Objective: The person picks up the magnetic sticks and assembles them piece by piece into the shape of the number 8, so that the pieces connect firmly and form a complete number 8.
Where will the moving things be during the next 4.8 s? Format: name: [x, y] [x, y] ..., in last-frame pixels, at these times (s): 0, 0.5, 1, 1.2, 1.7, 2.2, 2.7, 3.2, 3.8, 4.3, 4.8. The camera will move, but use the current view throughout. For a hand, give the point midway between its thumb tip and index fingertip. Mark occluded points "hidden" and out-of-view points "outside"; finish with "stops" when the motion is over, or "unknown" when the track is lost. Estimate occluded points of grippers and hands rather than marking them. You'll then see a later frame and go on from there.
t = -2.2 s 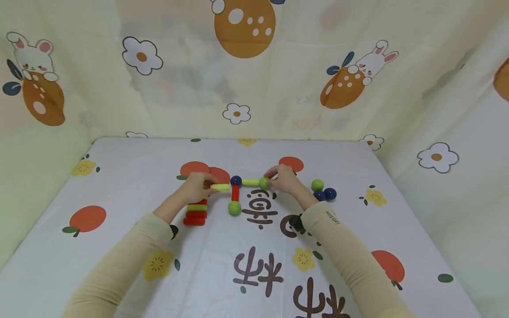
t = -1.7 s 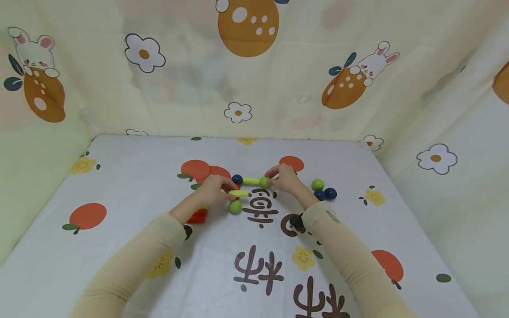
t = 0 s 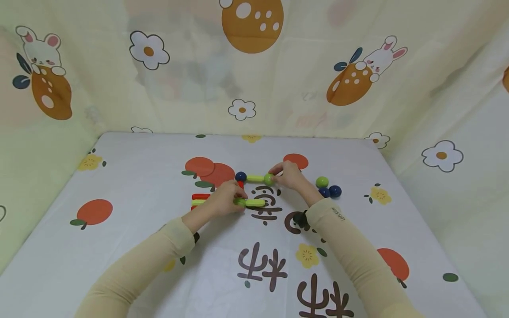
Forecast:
green magnetic ball: [322, 182] [322, 182] [322, 182] [322, 182] [322, 182] [321, 181] [316, 181] [298, 185] [284, 193] [274, 200] [268, 205]
right hand: [278, 175] [278, 175] [281, 174] [288, 174] [311, 172] [326, 178] [321, 178] [305, 182] [291, 191] [282, 198] [278, 203]

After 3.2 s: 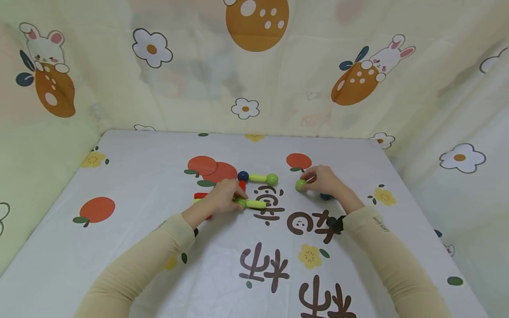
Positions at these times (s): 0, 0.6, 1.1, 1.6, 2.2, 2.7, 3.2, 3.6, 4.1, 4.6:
green magnetic ball: [301, 185] [287, 194] [277, 200] [271, 205] stops
red magnetic stick: [201, 195] [201, 195] [201, 195] [201, 195] [201, 195] [201, 195] [201, 195] [207, 197] [211, 191] [226, 189]
left hand: [255, 203] [255, 203] [254, 202] [254, 203] [254, 201] [238, 191] [218, 193] [215, 194] [222, 190] [236, 189]
right hand: [308, 183] [294, 191] [285, 198] [280, 203] stops

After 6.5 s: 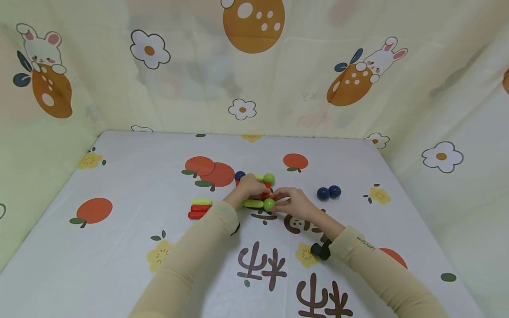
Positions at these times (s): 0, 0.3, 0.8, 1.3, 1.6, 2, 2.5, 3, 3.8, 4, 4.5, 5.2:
light green magnetic stick: [254, 204] [254, 204] [254, 204] [253, 204] [254, 202] [253, 197] [253, 192] stops
green magnetic ball: [269, 205] [269, 205] [269, 205] [269, 204] [269, 203] [268, 199] [268, 193] stops
red magnetic stick: [267, 190] [269, 189] [268, 189] [268, 189] [268, 188] [268, 184] [267, 179] stops
light green magnetic stick: [202, 202] [202, 202] [202, 202] [202, 202] [202, 202] [202, 202] [202, 202] [202, 202] [202, 202] [202, 202] [205, 201] [217, 190]
light green magnetic stick: [258, 178] [258, 178] [258, 178] [254, 177] [254, 176] [254, 173] [253, 168] stops
green magnetic ball: [238, 203] [238, 203] [238, 203] [238, 203] [239, 201] [239, 197] [239, 192] stops
left hand: [273, 189] [275, 189] [265, 190] [248, 200] [248, 199] [249, 195] [249, 190] [250, 189] [230, 192] [217, 198] [215, 198] [225, 189]
right hand: [279, 203] [278, 202] [278, 203] [278, 202] [279, 200] [278, 196] [278, 191] stops

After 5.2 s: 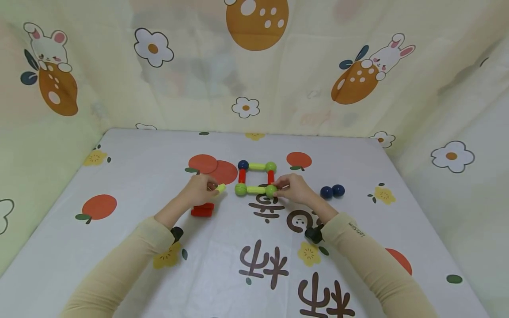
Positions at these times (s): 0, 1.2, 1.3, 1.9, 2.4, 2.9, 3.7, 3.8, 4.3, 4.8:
light green magnetic stick: [220, 188] [237, 203] [238, 204] stops
dark blue magnetic ball: [326, 193] [326, 193] [326, 193] [326, 193] [326, 193] [326, 193] [326, 193] [325, 189] [322, 191] [299, 200]
left hand: [228, 187] [246, 200] [247, 200] [248, 200] [248, 196] [246, 192] [254, 184] stops
right hand: [281, 190] [281, 189] [281, 189] [280, 189] [280, 187] [286, 185] [319, 184] [323, 186] [328, 190] [307, 197]

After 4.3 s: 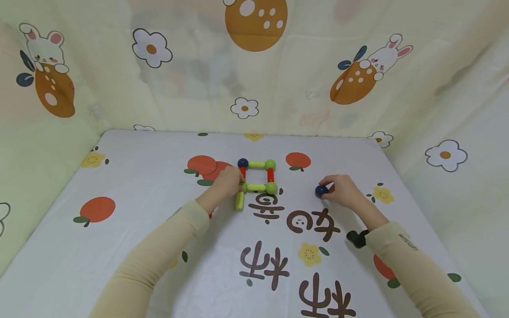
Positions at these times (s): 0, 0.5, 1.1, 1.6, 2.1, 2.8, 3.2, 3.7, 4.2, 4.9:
dark blue magnetic ball: [321, 191] [299, 200] [267, 213] [244, 218] [238, 215] stops
right hand: [327, 190] [307, 197] [274, 211] [254, 215] [248, 212] [250, 210] [259, 202] [271, 191] [277, 186] [278, 186]

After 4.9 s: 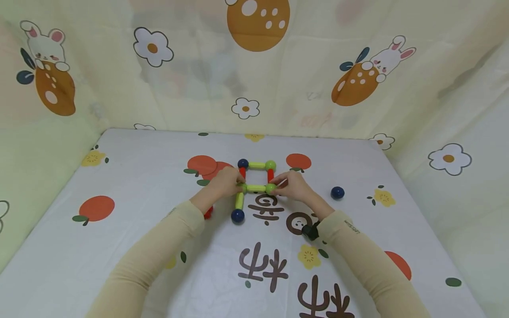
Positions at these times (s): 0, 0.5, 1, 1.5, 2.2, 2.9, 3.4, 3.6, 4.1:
red magnetic stick: hidden [203, 209] [203, 209] [204, 209] [228, 199] [253, 209] [255, 215] stops
left hand: [253, 185] [231, 196] [213, 205] [210, 206] [235, 197] [258, 209] [262, 215] [262, 216] [255, 217]

